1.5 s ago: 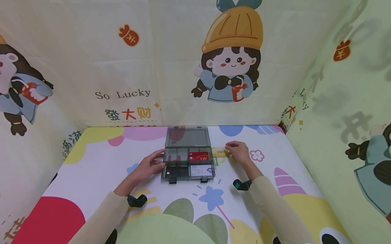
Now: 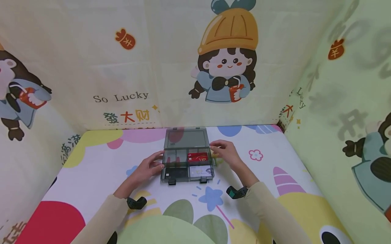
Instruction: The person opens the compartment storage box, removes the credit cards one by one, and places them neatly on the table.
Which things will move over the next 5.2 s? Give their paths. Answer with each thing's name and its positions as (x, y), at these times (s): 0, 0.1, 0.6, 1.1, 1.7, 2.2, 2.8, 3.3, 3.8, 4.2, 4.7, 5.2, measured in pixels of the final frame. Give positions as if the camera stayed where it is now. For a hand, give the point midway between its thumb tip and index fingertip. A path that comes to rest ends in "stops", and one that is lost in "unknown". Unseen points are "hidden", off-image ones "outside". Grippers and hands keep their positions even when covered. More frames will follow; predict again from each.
right hand: (210, 146) (209, 147) (206, 148) (200, 150) (194, 155) (192, 160) (189, 165) (186, 170) (182, 171) (180, 172) stops

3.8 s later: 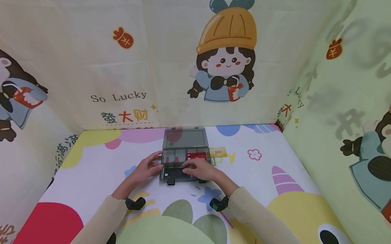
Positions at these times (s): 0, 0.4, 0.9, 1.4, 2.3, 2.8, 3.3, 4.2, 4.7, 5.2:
black credit card: (175, 173) (175, 173) (175, 173) (174, 172) (175, 172) (176, 167) (181, 163) (184, 162) (187, 162) (189, 161)
right hand: (181, 171) (179, 172) (178, 173) (178, 173) (179, 172) (182, 166) (186, 160) (190, 160) (193, 159) (195, 158)

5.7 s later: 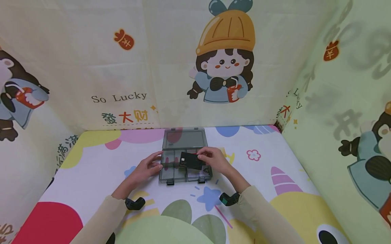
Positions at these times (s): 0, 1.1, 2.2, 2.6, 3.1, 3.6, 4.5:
black credit card: (191, 161) (198, 161) (203, 160) (205, 159) (208, 159) (212, 159) (220, 158)
right hand: (197, 157) (203, 156) (209, 154) (211, 153) (214, 153) (217, 153) (226, 152)

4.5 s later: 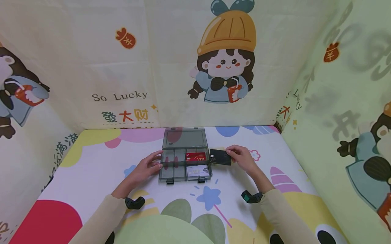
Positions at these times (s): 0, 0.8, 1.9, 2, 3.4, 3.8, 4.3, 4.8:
black credit card: (221, 157) (222, 159) (223, 165) stops
right hand: (226, 152) (229, 154) (228, 159) (228, 158) (227, 164) stops

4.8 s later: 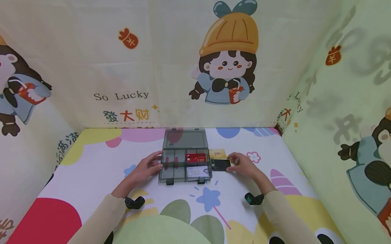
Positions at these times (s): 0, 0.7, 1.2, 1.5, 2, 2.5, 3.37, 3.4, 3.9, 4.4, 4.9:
right hand: (227, 165) (229, 166) (228, 165) (226, 165) (225, 165) (226, 166) (226, 166) (226, 166) (226, 165) (223, 159) (217, 158)

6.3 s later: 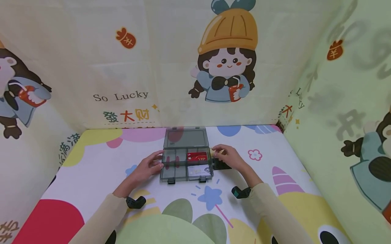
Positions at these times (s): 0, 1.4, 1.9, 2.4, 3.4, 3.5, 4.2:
right hand: (212, 153) (208, 152) (205, 154) (202, 155) stops

